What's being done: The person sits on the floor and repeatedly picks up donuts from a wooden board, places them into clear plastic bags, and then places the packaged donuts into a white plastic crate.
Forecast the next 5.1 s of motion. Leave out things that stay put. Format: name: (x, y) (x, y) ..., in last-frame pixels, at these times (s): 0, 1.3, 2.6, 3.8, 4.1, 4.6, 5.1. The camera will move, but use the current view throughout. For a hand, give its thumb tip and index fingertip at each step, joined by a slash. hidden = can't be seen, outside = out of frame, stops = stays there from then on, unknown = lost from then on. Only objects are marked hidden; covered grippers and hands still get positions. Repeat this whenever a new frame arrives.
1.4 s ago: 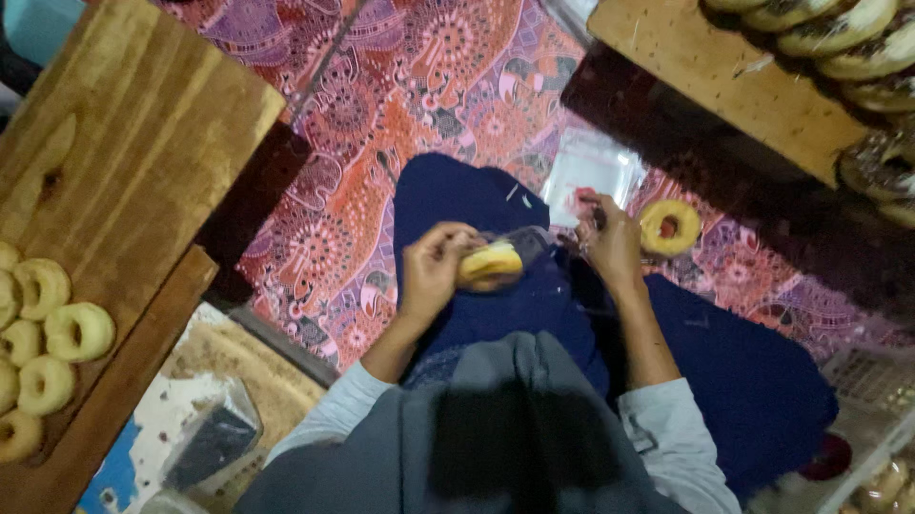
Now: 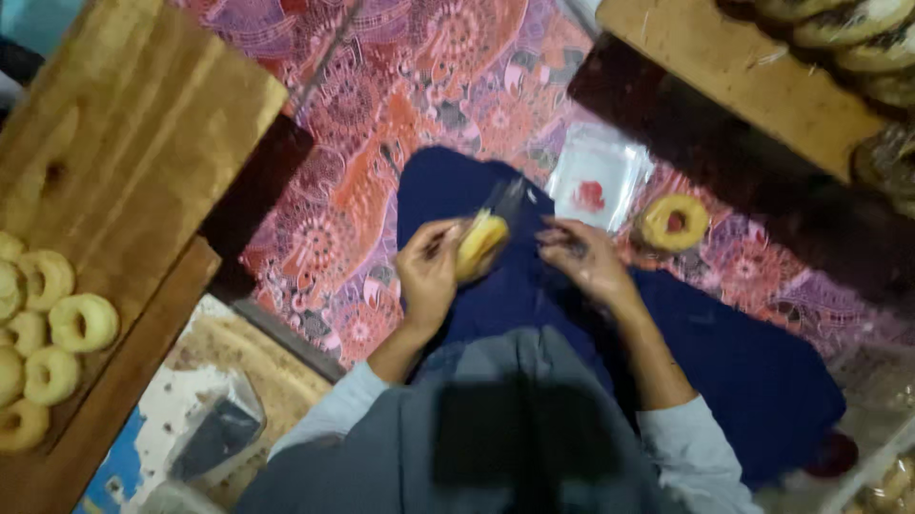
donut in clear bag: (482, 246) (492, 232) (699, 196) outside stops
yellow donut in clear bag: (675, 223) (675, 223) (826, 171) hidden hidden hidden hidden
clear plastic bag with red logo: hidden hidden hidden (579, 159) (583, 165) (604, 167) (600, 176)
left hand: (458, 226)/(463, 217) (462, 247)/(459, 262) (698, 200)/(674, 160) (563, 152)/(564, 136) (564, 158)/(571, 140) (609, 162)/(609, 147) (593, 172)/(582, 168)
right hand: (544, 251)/(545, 215) (529, 248)/(538, 254) (773, 195)/(735, 193) (851, 246)/(894, 234) (643, 179)/(651, 160) (630, 164)/(644, 152) (625, 173)/(622, 158)

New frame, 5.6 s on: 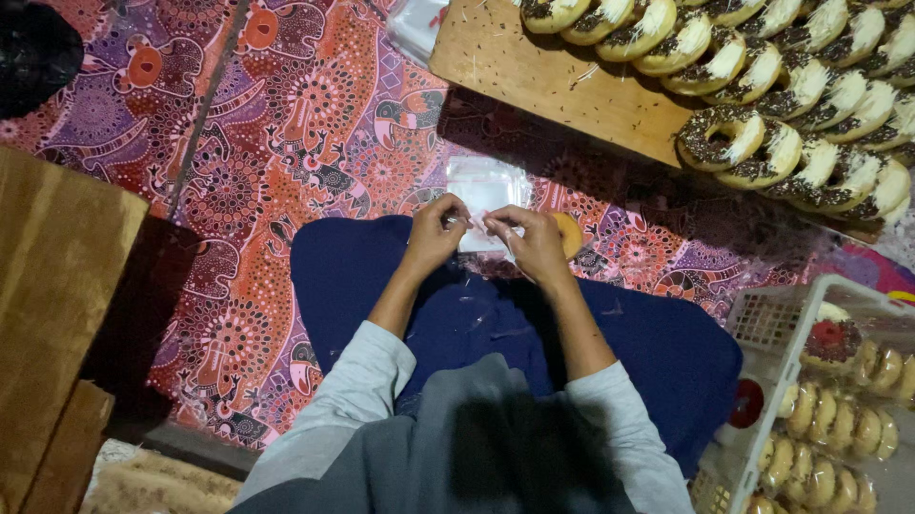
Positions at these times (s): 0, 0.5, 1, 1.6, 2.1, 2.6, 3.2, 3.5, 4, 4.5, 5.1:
chocolate sprinkle and cream donut: (555, 11) (555, 11) (555, 11) (555, 11) (555, 11) (555, 11) (466, 133) (451, 125) (431, 182) (329, 313) (314, 304)
clear plastic bag with red logo: (482, 224) (480, 226) (480, 226) (479, 231) (486, 204) (427, 113) (422, 109) (437, 117) (418, 186) (314, 313) (289, 308)
left hand: (468, 219)/(466, 215) (457, 219)/(459, 216) (452, 212)/(451, 206) (472, 225)/(473, 215) (452, 217)/(470, 185) (392, 110)/(398, 102) (375, 110)/(400, 80) (427, 132)/(462, 121) (465, 261)/(453, 223) (323, 269)/(335, 260) (320, 274)/(328, 261)
right hand: (490, 224)/(489, 218) (489, 227)/(487, 220) (487, 221)/(490, 203) (480, 230)/(470, 218) (462, 219)/(458, 180) (534, 61)/outside (468, 172)/(500, 123) (449, 163)/(487, 119) (446, 206)/(459, 163) (344, 287)/(345, 279) (397, 259)/(390, 238)

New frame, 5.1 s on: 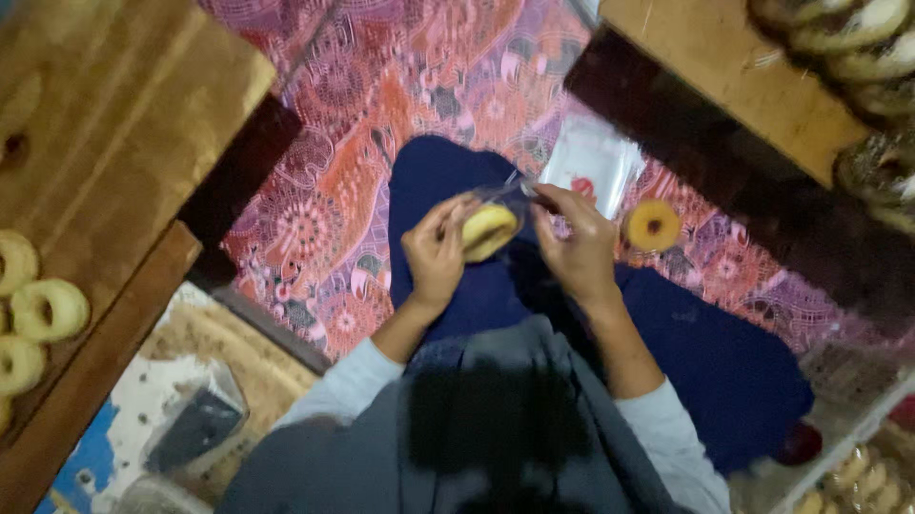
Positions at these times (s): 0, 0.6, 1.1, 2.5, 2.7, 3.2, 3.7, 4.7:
chocolate sprinkle and cream donut: (488, 231) (504, 207) (502, 237) (683, 233) (662, 235) stops
chocolate sprinkle and cream donut: outside outside outside outside outside outside outside (620, 101)
clear plastic bag with red logo: (492, 223) (504, 198) (499, 237) (683, 233) (662, 235) stops
clear plastic bag with red logo: (589, 168) (589, 168) (589, 168) (585, 171) (589, 167) (615, 141) (645, 123) (614, 73)
left hand: (459, 212)/(467, 202) (491, 231)/(496, 219) (491, 207)/(499, 202) (562, 167)/(571, 155) (564, 169)/(575, 158) (585, 116)/(587, 77) (620, 130)/(609, 72) (550, 41)/(584, 23)
right hand: (539, 214)/(541, 190) (520, 244)/(525, 202) (544, 206)/(519, 194) (654, 164)/(686, 146) (623, 144)/(644, 130) (644, 140)/(665, 111) (621, 155)/(654, 100) (601, 129)/(668, 76)

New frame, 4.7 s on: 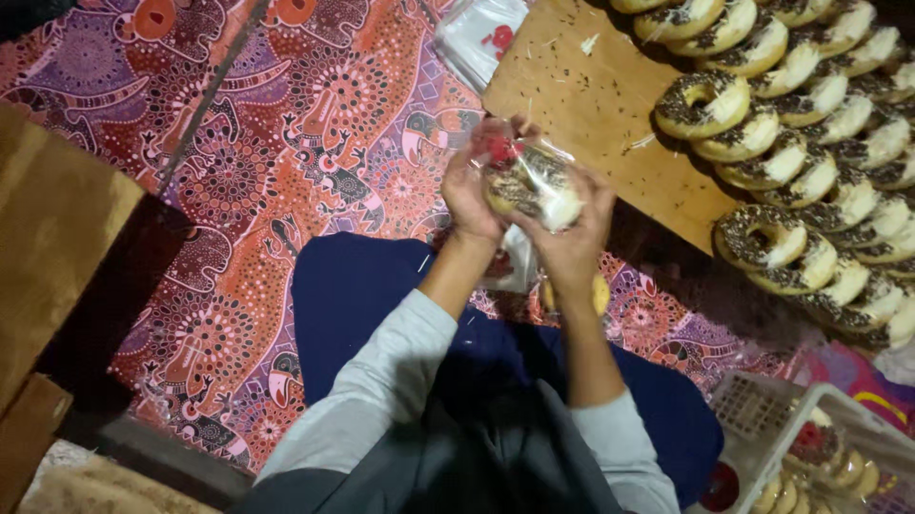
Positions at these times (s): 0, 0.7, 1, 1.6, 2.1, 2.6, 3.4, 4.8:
chocolate sprinkle and cream donut: (532, 186) (521, 182) (480, 236) (373, 379) (390, 367) (386, 348) (399, 368) (387, 320)
clear plastic bag with red logo: (518, 174) (522, 186) (481, 232) (381, 357) (398, 347) (394, 337) (402, 358) (388, 313)
left hand: (455, 136)/(489, 116) (524, 240)/(525, 223) (490, 302)/(491, 262) (361, 306)/(370, 295) (373, 317)/(381, 310) (341, 298)/(347, 275) (374, 309)/(379, 311) (356, 319)/(347, 341)
right hand: (513, 222)/(571, 171) (517, 211)/(557, 162) (486, 255)/(513, 201) (385, 340)/(383, 328) (447, 265)/(440, 238) (408, 314)/(407, 279) (427, 292)/(412, 288) (425, 305)/(432, 317)

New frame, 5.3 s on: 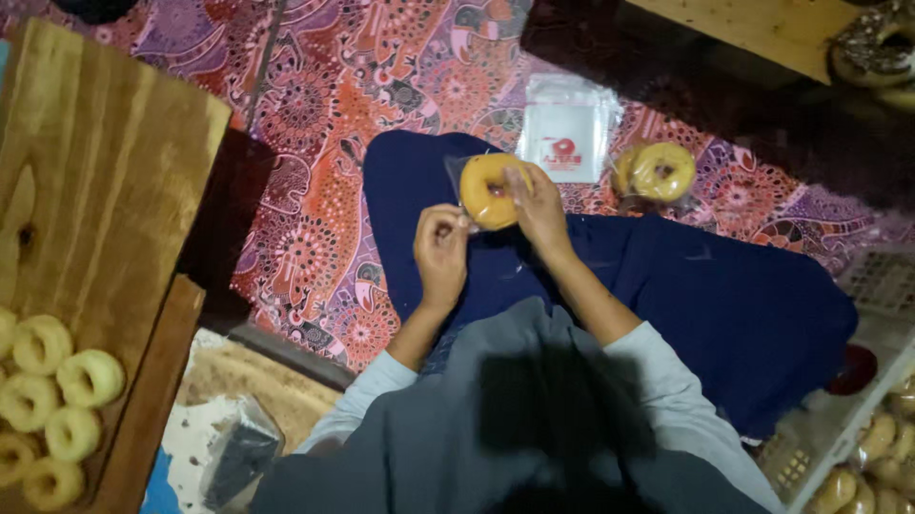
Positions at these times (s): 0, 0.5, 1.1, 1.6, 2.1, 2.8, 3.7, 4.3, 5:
golden-brown donut in clear bag: (629, 170) (629, 170) (629, 170) (629, 170) (629, 170) (629, 170) outside outside outside
chocolate sprinkle and cream donut: (663, 171) (663, 171) (663, 171) (676, 157) (687, 182) hidden hidden hidden hidden
chocolate sprinkle and cream donut: (495, 190) (495, 186) (756, 288) (779, 154) (736, 194) outside stops
clear plastic bag with red logo: (663, 171) (663, 171) (663, 171) (676, 157) (687, 182) hidden hidden hidden hidden
clear plastic bag with red logo: (490, 190) (495, 186) (756, 288) (779, 154) (734, 197) outside stops
clear plastic bag with red logo: (566, 131) (566, 131) (566, 131) (566, 131) (566, 131) (566, 131) (566, 131) (567, 109) (593, 105)
left hand: (464, 214)/(460, 212) (501, 202)/(493, 175) (707, 322)/(752, 286) (672, 192)/(707, 136) (699, 146)/(723, 175) (613, 124)/(580, 78) (628, 189)/(618, 174) (564, 112)/(562, 105) (571, 99)/(577, 78)
right hand: (509, 168)/(506, 168) (607, 229)/(597, 196) (774, 275)/(756, 251) (818, 146)/(800, 129) (757, 181)/(772, 146) outside outside (770, 200)/(801, 177) (643, 89)/(640, 76)

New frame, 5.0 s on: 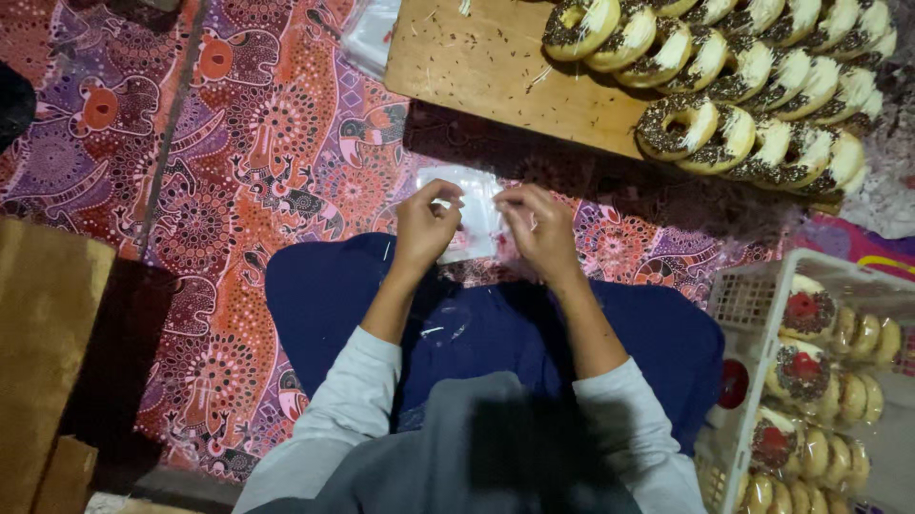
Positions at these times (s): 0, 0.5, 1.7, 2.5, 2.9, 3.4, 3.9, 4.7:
chocolate sprinkle and cream donut: (579, 27) (579, 27) (449, 163) (435, 175) (315, 328) (283, 363) (279, 343) (302, 282)
clear plastic bag with red logo: (469, 214) (497, 182) (440, 160) (438, 174) (326, 314) (299, 349) (301, 322) (316, 276)
left hand: (453, 203)/(456, 185) (495, 202)/(464, 154) (390, 138)/(435, 104) (484, 261)/(475, 235) (322, 286)/(329, 278) (318, 296)/(326, 291) (302, 304)/(310, 294) (299, 290)/(308, 292)
right hand: (504, 206)/(500, 196) (495, 211)/(508, 159) (453, 198)/(498, 140) (464, 200)/(488, 150) (369, 289)/(373, 277) (321, 315)/(292, 298) (409, 277)/(406, 253) (381, 248)/(385, 256)

